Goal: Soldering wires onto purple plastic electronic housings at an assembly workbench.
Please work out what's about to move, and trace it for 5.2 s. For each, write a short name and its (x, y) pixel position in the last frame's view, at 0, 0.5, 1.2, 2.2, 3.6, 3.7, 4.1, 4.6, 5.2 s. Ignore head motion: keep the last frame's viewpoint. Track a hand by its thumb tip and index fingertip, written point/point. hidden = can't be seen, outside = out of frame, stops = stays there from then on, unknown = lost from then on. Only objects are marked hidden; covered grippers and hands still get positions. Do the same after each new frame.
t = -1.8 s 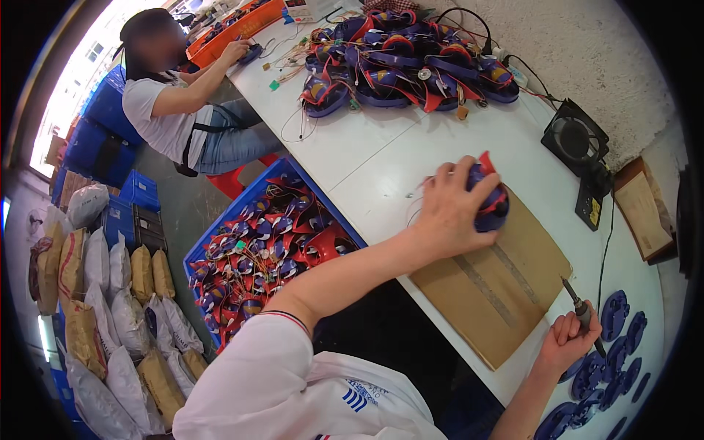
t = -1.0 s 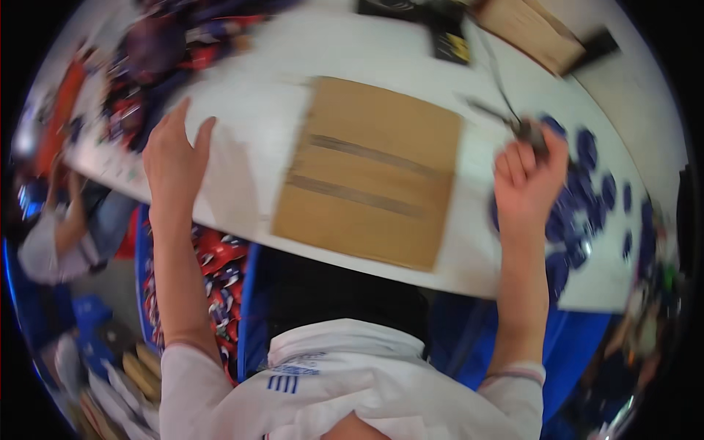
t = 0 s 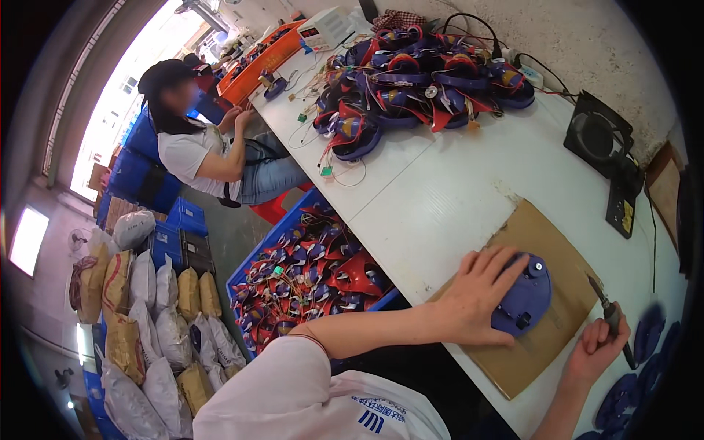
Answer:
soldering iron: (611, 313) (609, 312) (630, 308) (611, 315) (612, 326) (602, 324) (572, 335) (561, 336) (559, 335)
red and purple wired toy body: hidden hidden hidden (225, 204) (383, 148) stops
left hand: (507, 333)/(527, 258) (510, 328)/(528, 250) (263, 253)/(261, 252) (202, 204)/(226, 184) (526, 243)/(530, 239) (510, 244)/(519, 238) (474, 309)/(478, 305) (478, 314)/(479, 317) (479, 315)/(476, 321)
right hand: (626, 319)/(620, 303) (622, 314)/(614, 301) (632, 309)/(629, 324) (621, 315)/(613, 303) (625, 330)/(619, 312) (618, 325)/(611, 311) (589, 333)/(576, 323) (579, 332)/(565, 324) (578, 332)/(564, 323)

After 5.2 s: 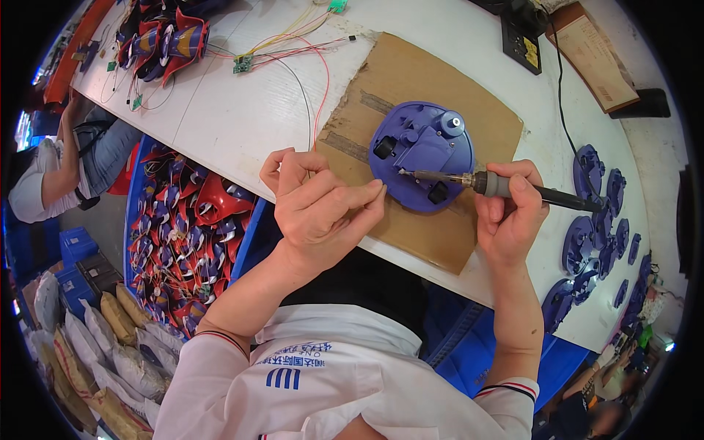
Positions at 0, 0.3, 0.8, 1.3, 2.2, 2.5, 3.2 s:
soldering iron: (494, 185) (498, 183) (496, 182) (507, 181) (521, 176) (533, 180) (526, 172)
left hand: (372, 187)/(371, 196) (373, 185)/(372, 194) (373, 185)/(374, 192) (372, 188)/(379, 187) (319, 207)/(331, 200) (363, 165)/(382, 145) (418, 150)/(423, 142)
right hand: (519, 177)/(496, 169) (522, 177)/(499, 168) (522, 174)/(497, 166) (533, 175)/(509, 165) (548, 171)/(531, 165) (550, 174)/(538, 166) (544, 168)/(525, 157)

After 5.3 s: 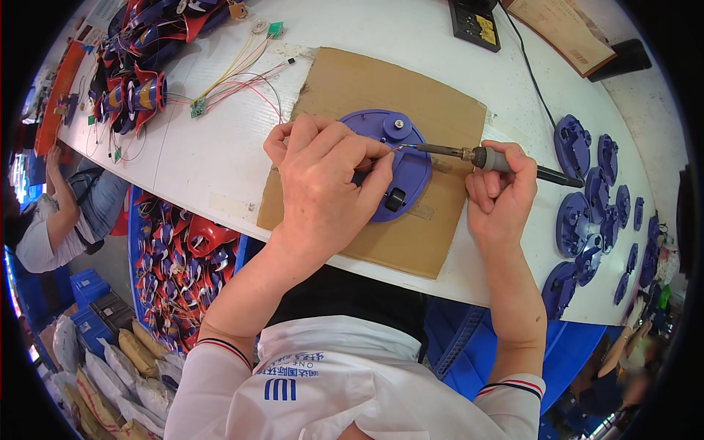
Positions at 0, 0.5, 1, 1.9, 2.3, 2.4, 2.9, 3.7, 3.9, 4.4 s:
soldering iron: hidden (488, 158) (494, 157) (526, 151) (521, 149) (520, 149) (517, 149) (571, 100) (611, 82) (577, 131)
purple plastic housing: (383, 165) (383, 165) (383, 165) (383, 165) (383, 165) (383, 165) (216, 90) hidden hidden hidden
red and purple wired toy body: (146, 96) (146, 96) (146, 96) (146, 96) (133, 90) (128, 95) (195, 83) hidden hidden hidden
purple plastic housing: (559, 289) (559, 289) (559, 289) (559, 289) (559, 289) (559, 289) (559, 289) (559, 289) (536, 272) (407, 188)
left hand: (378, 157)/(377, 164) (377, 156)/(377, 163) (377, 157)/(379, 160) (195, 81)/(165, 69) (164, 77)/(142, 66) (165, 79)/(139, 68) (242, 110)/(208, 65) (483, 254)/(517, 233) (542, 324)/(570, 297) (409, 235)/(422, 183)

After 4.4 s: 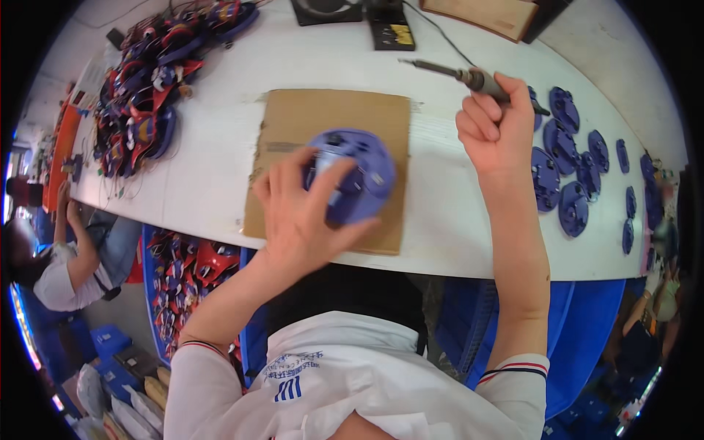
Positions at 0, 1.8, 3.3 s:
soldering iron: (484, 84) (457, 120) (434, 128)
purple plastic housing: (350, 178) (323, 171) (323, 171)
red and purple wired toy body: hidden (125, 347) (151, 167)
left hand: (364, 218)/(356, 169) (126, 361)/(132, 330) (302, 113)/(303, 105)
right hand: (497, 78)/(477, 75) (471, 114)/(455, 109) (451, 117)/(430, 114)

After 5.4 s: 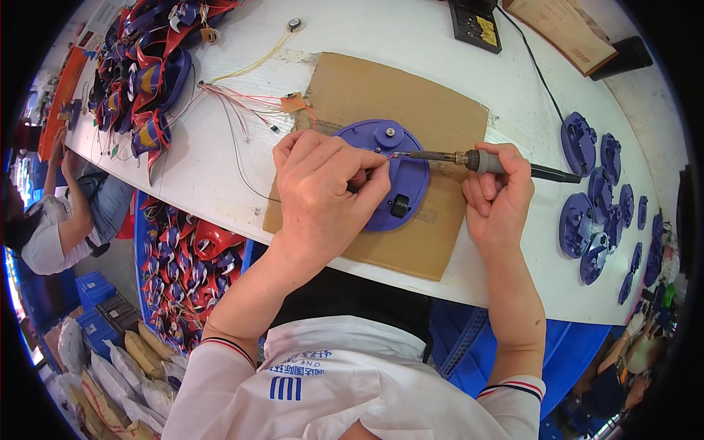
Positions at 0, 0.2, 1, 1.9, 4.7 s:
soldering iron: hidden (488, 161) (491, 160) (501, 164) (463, 188)
left hand: (372, 167)/(374, 174) (372, 165)/(375, 172) (372, 164)/(374, 159) (316, 219)/(318, 203) (336, 217)/(334, 229)

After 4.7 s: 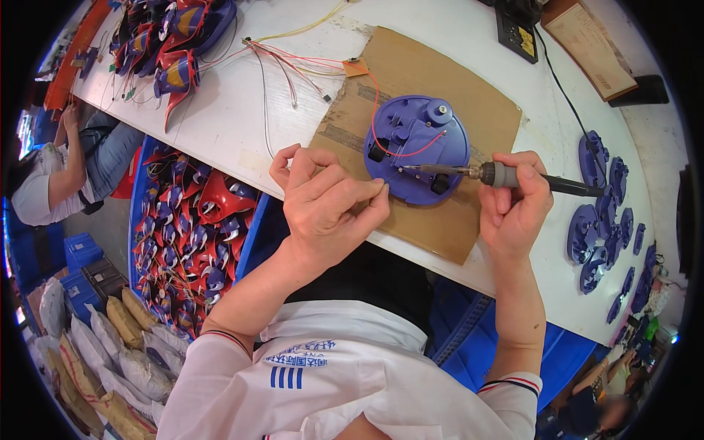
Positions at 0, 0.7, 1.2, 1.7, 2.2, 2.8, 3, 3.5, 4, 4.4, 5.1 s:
soldering iron: (502, 175) (532, 169) (560, 167) (557, 163) (551, 164) (545, 162) (542, 163) (565, 147) (628, 143) (564, 156) (565, 157)
purple plastic housing: (417, 150) (417, 150) (432, 151) (300, 74) (319, 69) outside hidden hidden hidden hidden hidden
red and purple wired toy body: (177, 75) (177, 75) (177, 75) (178, 70) (295, 37) outside hidden hidden hidden hidden hidden
purple plastic housing: (583, 233) (583, 233) (583, 233) (583, 233) (583, 233) (583, 233) (583, 233) (583, 233) (509, 193) (413, 156) (445, 146)
left hand: (373, 186)/(373, 197) (374, 192)/(372, 196) (440, 180)/(441, 116) (215, 58)/(175, 50) (335, 80)/(310, 22) outside unknown
right hand: (525, 164)/(499, 157) (555, 164)/(531, 148) (577, 166)/(562, 147) (572, 166)/(561, 150) (568, 162)/(556, 146) (564, 161)/(550, 147) (561, 161)/(547, 148) (579, 142)/(566, 129) (639, 147)/(631, 126) (578, 155)/(564, 138) (567, 153)/(557, 151)

